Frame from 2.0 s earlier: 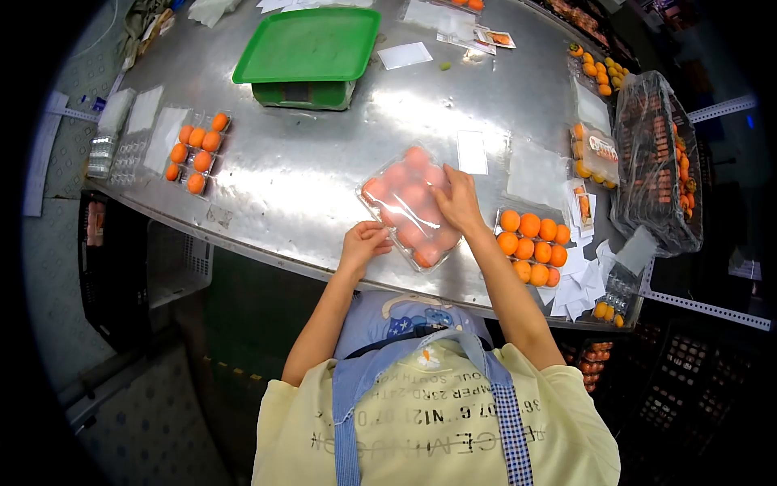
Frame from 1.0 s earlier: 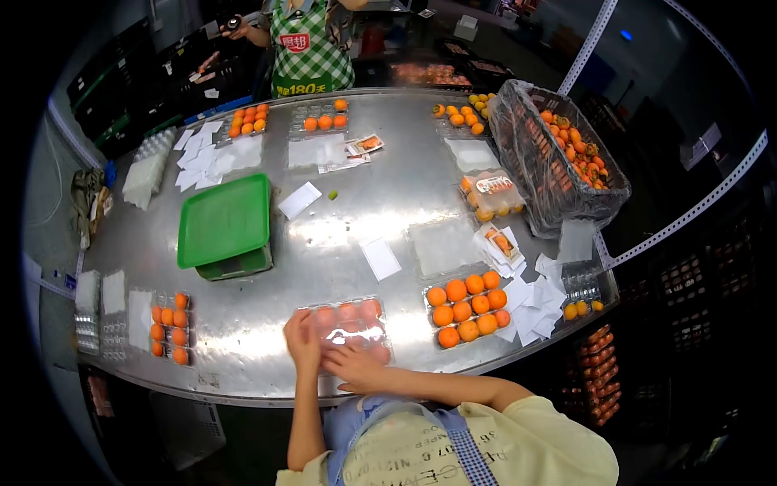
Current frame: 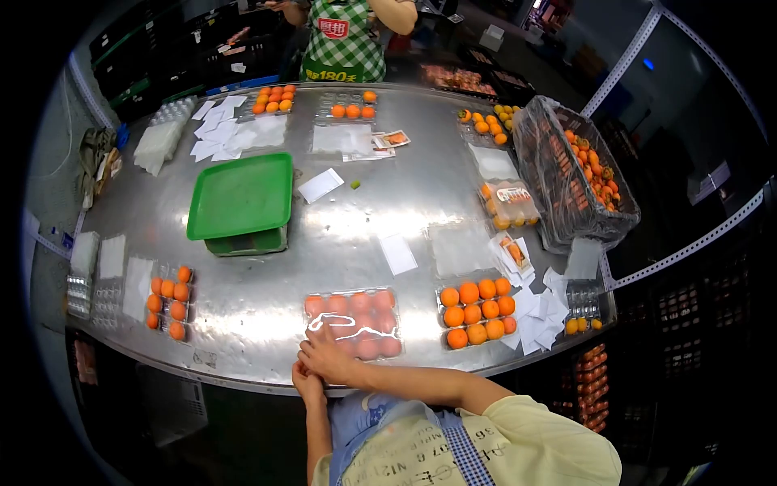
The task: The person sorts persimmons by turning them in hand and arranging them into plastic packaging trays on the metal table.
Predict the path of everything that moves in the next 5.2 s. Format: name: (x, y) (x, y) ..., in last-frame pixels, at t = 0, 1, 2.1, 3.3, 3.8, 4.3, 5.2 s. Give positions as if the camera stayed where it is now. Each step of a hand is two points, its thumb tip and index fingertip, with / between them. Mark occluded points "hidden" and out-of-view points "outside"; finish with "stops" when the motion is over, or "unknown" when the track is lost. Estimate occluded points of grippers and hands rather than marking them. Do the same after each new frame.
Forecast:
clear plastic clamshell tray: (352, 324) (345, 304) (364, 308) stops
orange persimmon: (384, 300) (384, 300) (384, 300) (381, 337) (290, 349) (270, 343) (164, 323)
left hand: (316, 363)/(307, 356) (320, 363)/(310, 349) (329, 364)/(318, 348) (372, 358)/(364, 334) (290, 363)/(269, 335) (260, 361)/(250, 328) (172, 323)/(161, 315)
right hand: (313, 365)/(307, 353) (316, 235)/(314, 228) (386, 273)/(383, 261) (383, 354)/(382, 317) (294, 374)/(294, 336) (267, 360)/(268, 326) (266, 343)/(257, 323)

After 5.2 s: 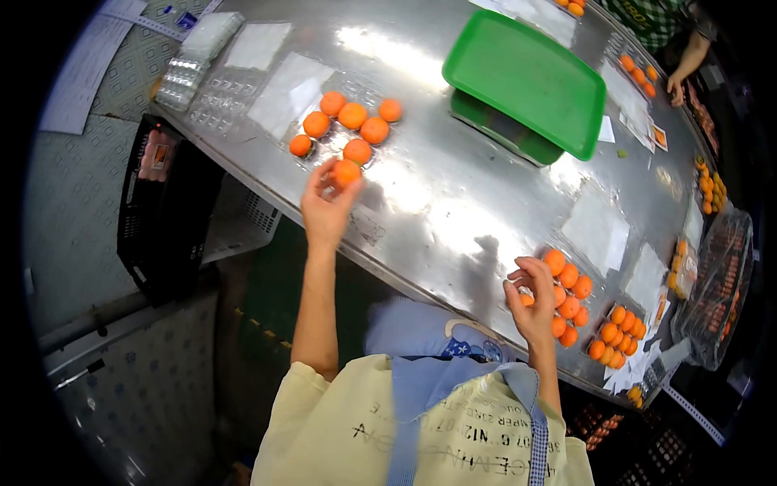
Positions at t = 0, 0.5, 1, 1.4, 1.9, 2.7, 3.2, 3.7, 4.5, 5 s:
clear plastic clamshell tray: (330, 122) (330, 122) (330, 122) (330, 122) (331, 116) (384, 156) (439, 208) (442, 215) stops
orange persimmon: (345, 174) (321, 140) (333, 131) (336, 133) (336, 133) (387, 184) (443, 235) stops
orange persimmon: (540, 316) (540, 316) (540, 316) (540, 316) (540, 316) (540, 316) (540, 316) (540, 315) (563, 339) (556, 340)
left hand: (364, 183)/(342, 158) (334, 146)/(313, 127) (343, 139)/(326, 122) (348, 136)/(334, 126) (375, 150)/(372, 143) (421, 204)/(419, 206) (475, 255)/(472, 257) (511, 315)/(501, 310) (571, 343)/(571, 335) (568, 358)/(567, 331)
right hand: (507, 286)/(517, 261) (496, 287)/(496, 273) (489, 287)/(489, 276) (488, 286)/(487, 275) (489, 287)/(488, 276) (531, 301)/(533, 292) (600, 323)/(604, 316) (543, 331)/(557, 319) (570, 362)/(586, 323) (562, 366)/(574, 334)

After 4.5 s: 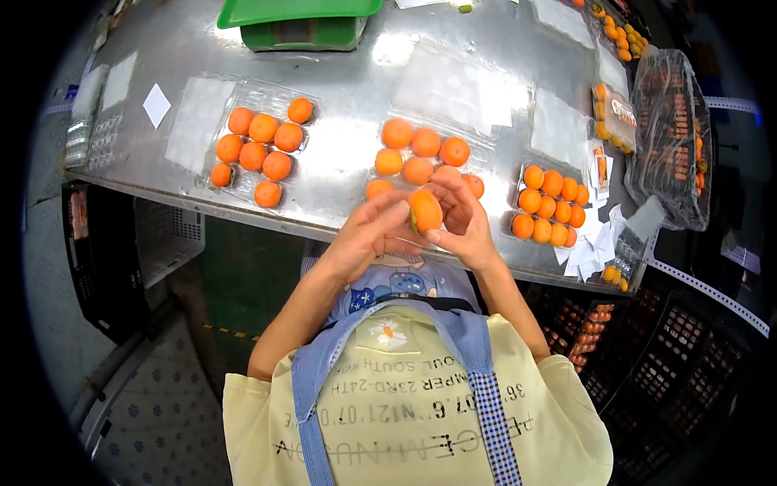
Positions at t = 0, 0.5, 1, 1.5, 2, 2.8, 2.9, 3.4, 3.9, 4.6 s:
orange persimmon: (424, 211) (416, 216) (418, 220) (416, 220) (420, 221) (523, 148) (550, 140) (513, 145) (480, 160) hidden
left hand: (400, 203)/(418, 199) (413, 228)/(411, 195) (418, 228)/(415, 194) (417, 215)/(421, 196) (408, 209)/(419, 198) (397, 201)/(407, 201) (398, 204)/(406, 202) (384, 200)/(391, 196) unknown
right hand: (426, 235)/(432, 176) (418, 243)/(417, 194) (421, 246)/(420, 198) (423, 245)/(424, 197) (426, 246)/(426, 198) (516, 157)/(536, 138) (541, 143)/(561, 130) (512, 152)/(520, 132) (482, 171)/(489, 148) (428, 150)/(432, 121)

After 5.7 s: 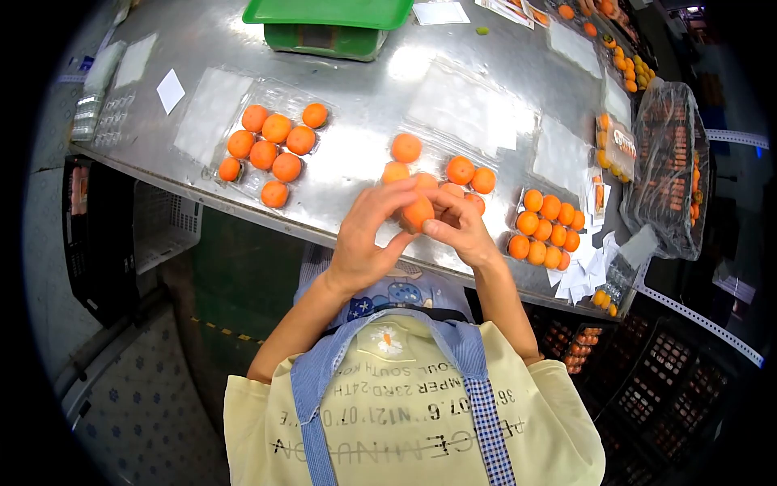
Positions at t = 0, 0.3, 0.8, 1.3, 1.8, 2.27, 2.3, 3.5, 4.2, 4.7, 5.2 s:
orange persimmon: (416, 213) (406, 219) (366, 245) (250, 182) stops
orange persimmon: (467, 233) (467, 233) (467, 233) (467, 233) (467, 233) (467, 233) (467, 233) (467, 233) (465, 233) (475, 241) (432, 241)
left hand: (415, 234)/(413, 191) (407, 246)/(391, 194) (363, 253)/(354, 226) (221, 224)/(222, 215) (210, 197)/(214, 190) (230, 191)/(233, 184) (233, 190)/(237, 183) (325, 201)/(329, 194) (346, 201)/(350, 194) (384, 209)/(391, 201) (434, 257)/(445, 219)
right hand: (423, 229)/(412, 193) (413, 245)/(417, 196) (377, 262)/(363, 227) (248, 195)/(244, 167) (242, 195)/(243, 167) (263, 191)/(263, 165) (277, 188)/(278, 163) (483, 161)/(492, 145) (463, 248)/(481, 225) (474, 258)/(482, 226) (449, 264)/(457, 214)

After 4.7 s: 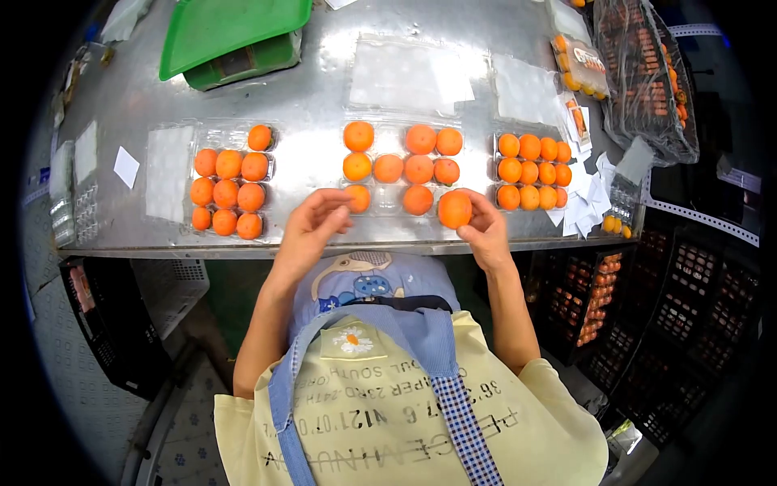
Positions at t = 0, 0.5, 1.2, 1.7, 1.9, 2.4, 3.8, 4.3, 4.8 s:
orange persimmon: (454, 209) (401, 227) (387, 219) (386, 215) (390, 209) (379, 213) (363, 198) (304, 188) (266, 179)
left hand: (344, 210)/(351, 199) (402, 247)/(404, 202) (395, 243)/(383, 194) (394, 241)/(381, 190) (392, 244)/(380, 184) (382, 237)/(373, 186) (362, 220)/(351, 172) (280, 184)/(317, 163) (242, 175)/(279, 156)
right hand: (455, 229)/(456, 191) (424, 248)/(418, 191) (406, 235)/(387, 209) (398, 231)/(383, 206) (394, 233)/(390, 194) (397, 231)/(398, 185) (381, 223)/(380, 178) (330, 209)/(325, 161) (281, 198)/(273, 160)

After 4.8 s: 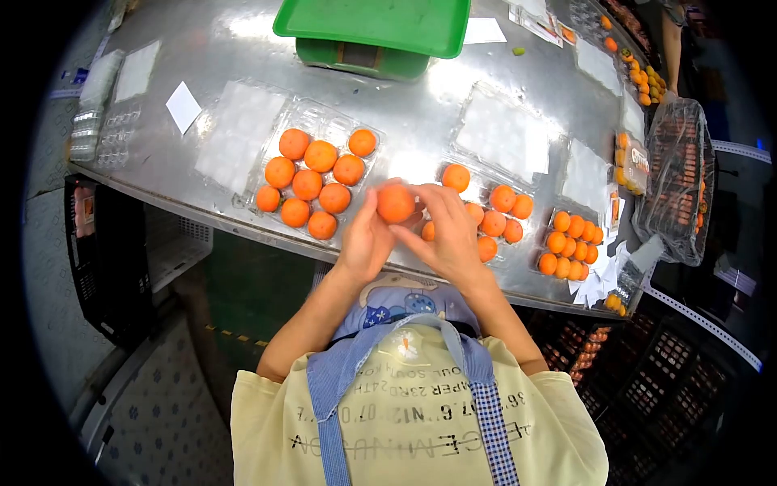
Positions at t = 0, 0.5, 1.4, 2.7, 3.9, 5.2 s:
orange persimmon: (396, 202) (363, 161) (290, 110) (338, 128) stops
orange persimmon: (484, 248) (484, 248) hidden (485, 248) (492, 273) (479, 269)
left hand: (366, 185)/(404, 180) (325, 173)/(350, 159) (274, 190)/(283, 182) unknown
right hand: (403, 224)/(415, 189) (370, 183)/(379, 146) (302, 123)/(308, 98) (479, 261)/(501, 243) (493, 298)/(513, 257) (507, 265)/(492, 252)

